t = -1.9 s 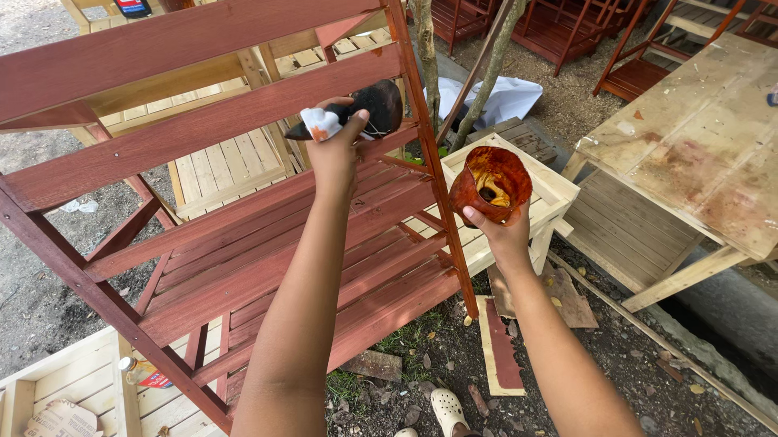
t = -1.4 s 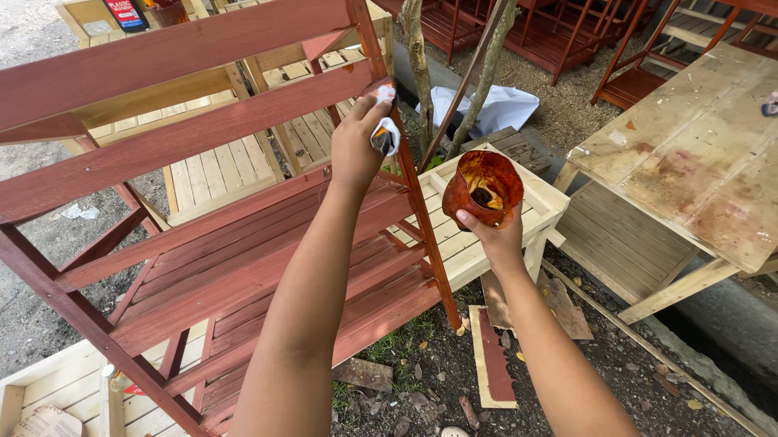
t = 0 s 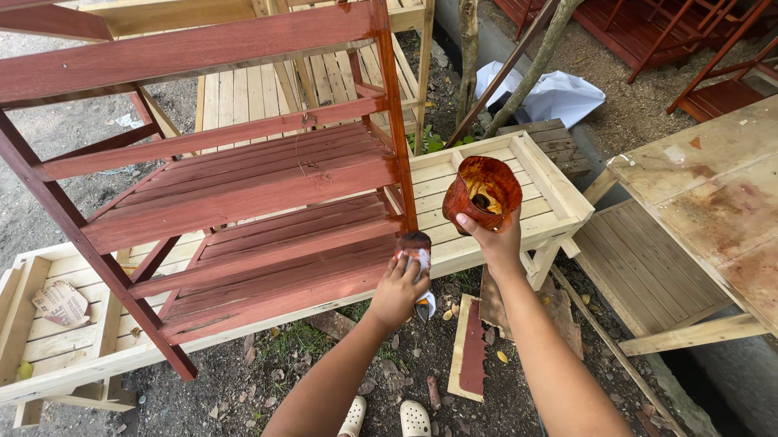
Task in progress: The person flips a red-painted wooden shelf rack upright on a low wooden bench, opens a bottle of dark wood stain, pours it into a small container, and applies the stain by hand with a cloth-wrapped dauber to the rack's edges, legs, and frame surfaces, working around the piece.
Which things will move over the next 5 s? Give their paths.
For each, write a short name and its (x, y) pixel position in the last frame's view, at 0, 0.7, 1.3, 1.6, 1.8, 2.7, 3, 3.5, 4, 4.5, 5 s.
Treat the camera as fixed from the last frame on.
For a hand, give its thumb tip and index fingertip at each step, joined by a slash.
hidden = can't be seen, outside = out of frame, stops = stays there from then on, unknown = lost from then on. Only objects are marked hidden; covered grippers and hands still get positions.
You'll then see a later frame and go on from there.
cloth-wrapped stain brush: (418, 272) (428, 352) (414, 281) (408, 235) (404, 193) outside outside (317, 87) (355, 266) (391, 239) (335, 245)
amber-stained plastic cup: (481, 195) (475, 251) (467, 237) (468, 214) (466, 198) (473, 104) (479, 117) (465, 177) (472, 216) (482, 245) (436, 264)
left hand: (415, 291)/(424, 275) (418, 366)/(433, 349) (413, 291)/(417, 281) (411, 242)/(411, 236) (406, 200)/(407, 194) outside outside (335, 88)/(318, 75) (359, 255)/(356, 259) (400, 240)/(391, 240) (336, 257)/(328, 251)
right hand: (461, 217)/(491, 185) (458, 270)/(485, 241) (449, 257)/(477, 227) (450, 236)/(477, 203) (448, 221)/(477, 185) (449, 129)/(484, 89) (454, 141)/(490, 103) (447, 200)/(481, 162) (454, 236)/(490, 208) (462, 264)/(495, 236) (419, 287)/(447, 255)

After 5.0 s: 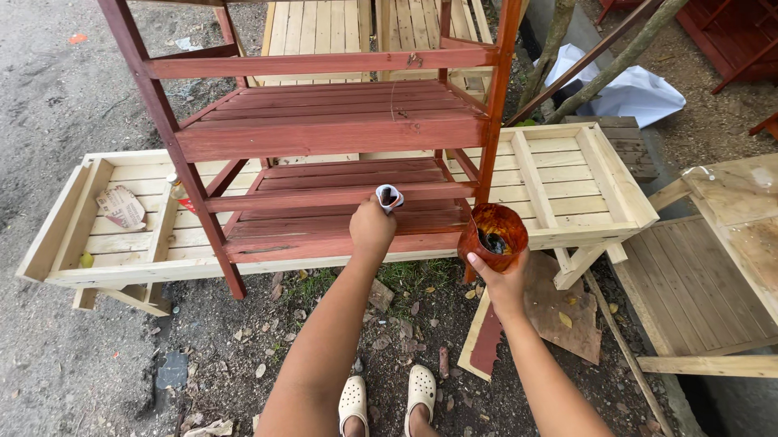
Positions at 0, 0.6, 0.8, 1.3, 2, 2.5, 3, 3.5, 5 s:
cloth-wrapped stain brush: (388, 199) (280, 234) (290, 238) (277, 246) (272, 236) (277, 227) (276, 219) (250, 212) (242, 230)
amber-stained plastic cup: (492, 237) (405, 267) (394, 263) (389, 260) (371, 258) (377, 261) (356, 261) (387, 261) (421, 272)
left hand: (387, 212)/(379, 204) (280, 235)/(278, 229) (280, 237)/(279, 233) (285, 245)/(279, 238) (280, 238)/(272, 231) (275, 227)/(270, 226) (262, 220)/(262, 218) (248, 220)/(245, 218) (254, 231)/(238, 225)
right hand: (471, 255)/(505, 230) (390, 290)/(416, 256) (381, 286)/(406, 250) (376, 283)/(398, 249) (360, 284)/(382, 244) (363, 287)/(385, 248) (345, 291)/(366, 246) (375, 286)/(396, 251) (405, 293)/(430, 264)

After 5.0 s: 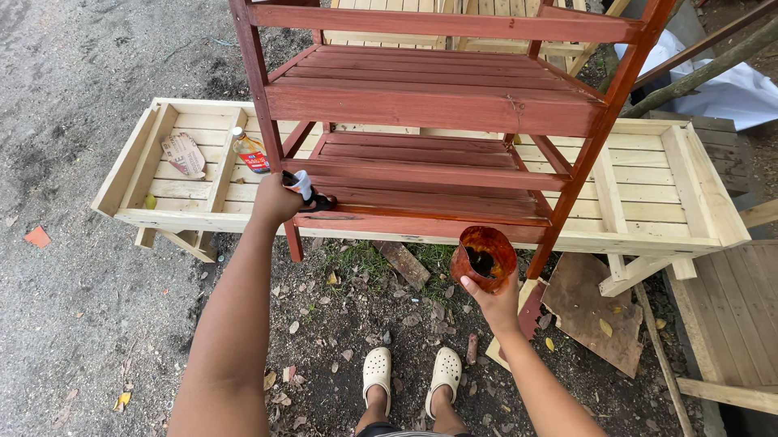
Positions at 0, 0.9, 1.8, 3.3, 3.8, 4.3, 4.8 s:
cloth-wrapped stain brush: (305, 192) (522, 211) (529, 207) (490, 199) (486, 196) (343, 188) (305, 222)
amber-stained plastic cup: (484, 259) (541, 273) (553, 279) (587, 288) (561, 275) (491, 255) (467, 254)
left hand: (317, 194)/(302, 186) (517, 216)/(519, 205) (530, 208)/(527, 201) (505, 196)/(492, 196) (493, 199)/(483, 190) (348, 192)/(342, 180) (311, 227)/(302, 208)
right hand: (465, 278)/(493, 251) (518, 290)/(552, 268) (532, 295)/(563, 273) (564, 301)/(600, 283) (538, 290)/(572, 270) (471, 276)/(502, 248) (449, 274)/(481, 246)

